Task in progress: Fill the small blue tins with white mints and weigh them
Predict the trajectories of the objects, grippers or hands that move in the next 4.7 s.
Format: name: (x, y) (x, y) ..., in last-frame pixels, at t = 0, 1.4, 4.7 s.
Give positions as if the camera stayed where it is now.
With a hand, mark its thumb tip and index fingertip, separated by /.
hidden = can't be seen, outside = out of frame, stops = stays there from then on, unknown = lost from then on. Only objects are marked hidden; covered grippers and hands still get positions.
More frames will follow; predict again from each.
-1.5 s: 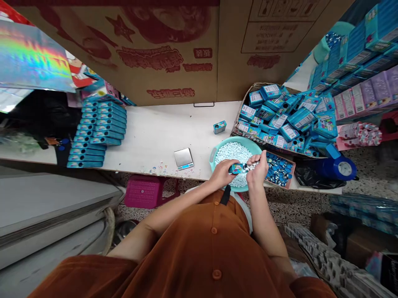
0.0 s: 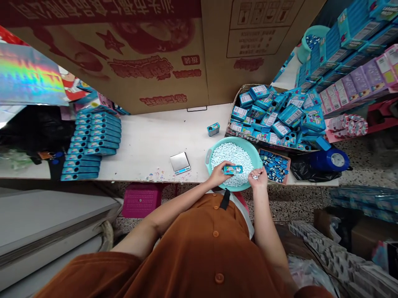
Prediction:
small blue tin: (233, 170) (200, 142) (214, 123)
handful of white mints: (256, 176) (246, 187) hidden
left hand: (234, 175)/(233, 165) (201, 146)/(200, 140) (226, 156)/(223, 149)
right hand: (263, 165)/(262, 172) (251, 174)/(250, 183) unknown

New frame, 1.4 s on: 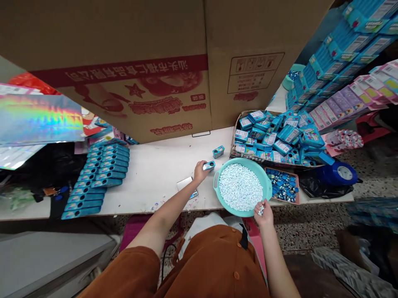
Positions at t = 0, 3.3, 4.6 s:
small blue tin: (208, 166) (220, 147) (220, 147)
small blue tin: hidden (234, 173) (245, 174)
handful of white mints: (261, 210) hidden (261, 169)
left hand: (209, 170)/(208, 164) (237, 179)/(233, 171) (248, 180)/(249, 170)

